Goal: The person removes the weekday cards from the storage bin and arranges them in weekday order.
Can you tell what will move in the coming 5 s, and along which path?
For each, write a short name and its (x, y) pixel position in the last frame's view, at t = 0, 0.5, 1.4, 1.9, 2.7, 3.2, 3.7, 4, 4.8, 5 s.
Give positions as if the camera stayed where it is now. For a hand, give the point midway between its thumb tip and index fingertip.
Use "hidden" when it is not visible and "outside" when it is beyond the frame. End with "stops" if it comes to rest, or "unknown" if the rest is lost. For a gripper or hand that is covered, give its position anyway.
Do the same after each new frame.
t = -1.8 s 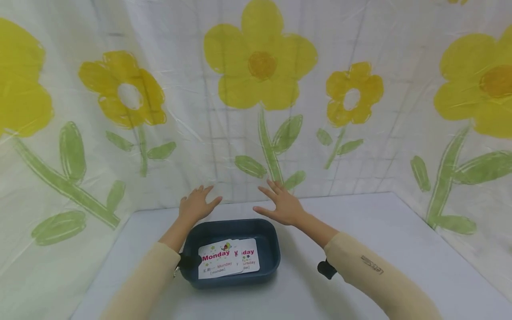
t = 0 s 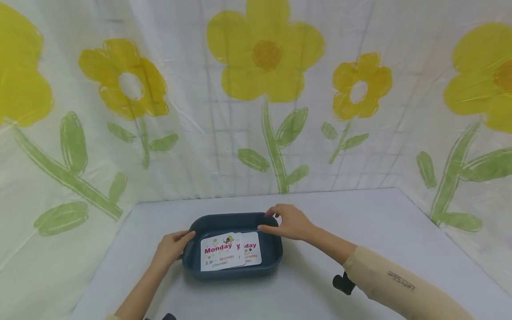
right hand: (259, 224) (238, 234) (211, 248) (211, 251) (213, 253) (211, 253) (208, 255) (208, 256) (208, 248) (211, 245)

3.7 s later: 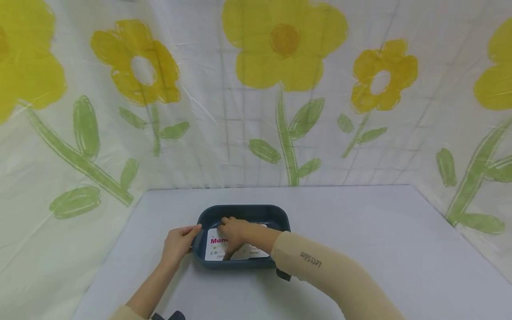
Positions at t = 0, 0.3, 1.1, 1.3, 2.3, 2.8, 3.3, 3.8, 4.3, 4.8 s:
Monday card: (225, 244) (225, 244) (228, 239) (232, 236) (283, 221) (312, 218) (313, 219) (307, 218) stops
right hand: (217, 246) (217, 246) (217, 239) (221, 237) (273, 222) (302, 219) (304, 221) (297, 220) stops

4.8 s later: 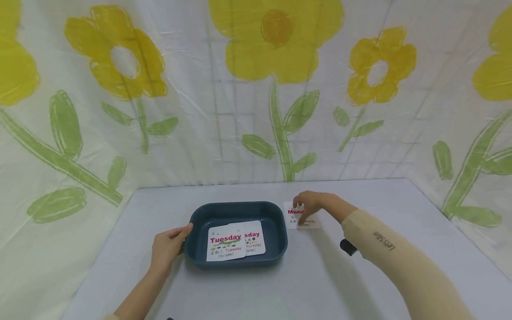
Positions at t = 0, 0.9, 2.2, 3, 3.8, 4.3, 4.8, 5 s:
right hand: (294, 217) (299, 219) (225, 229) (215, 233) (217, 243) stops

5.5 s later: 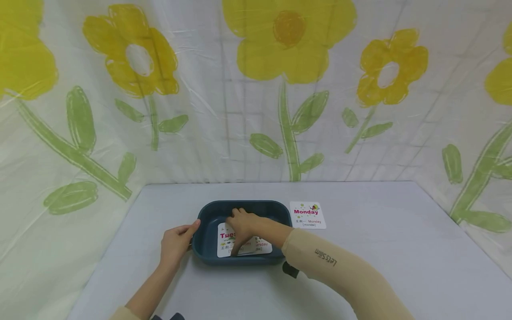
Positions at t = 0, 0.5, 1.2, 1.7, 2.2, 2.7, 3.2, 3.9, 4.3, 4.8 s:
Tuesday card: (235, 239) (232, 236) (252, 225) (287, 217) (323, 216) (335, 218) (342, 216) stops
right hand: (225, 239) (221, 235) (240, 225) (275, 218) (309, 216) (323, 219) (331, 216) (330, 216) (329, 214) (330, 220)

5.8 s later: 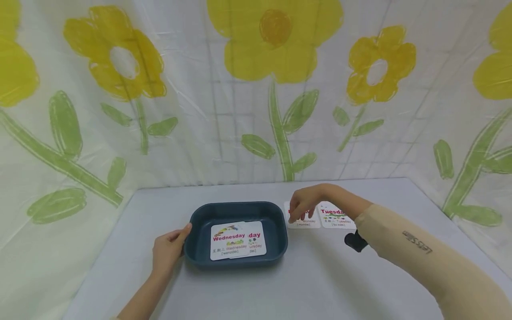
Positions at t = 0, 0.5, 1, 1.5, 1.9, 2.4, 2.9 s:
right hand: (289, 222) (251, 224) (230, 232) (224, 235) (222, 241) stops

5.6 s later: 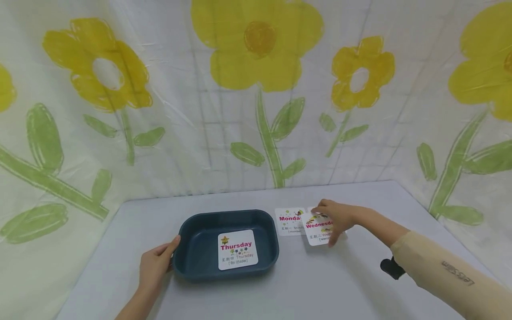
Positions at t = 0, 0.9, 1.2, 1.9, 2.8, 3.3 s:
Wednesday card: (324, 227) (361, 222) stops
right hand: (316, 229) (354, 224) (355, 221) (353, 222) (353, 221) (346, 229)

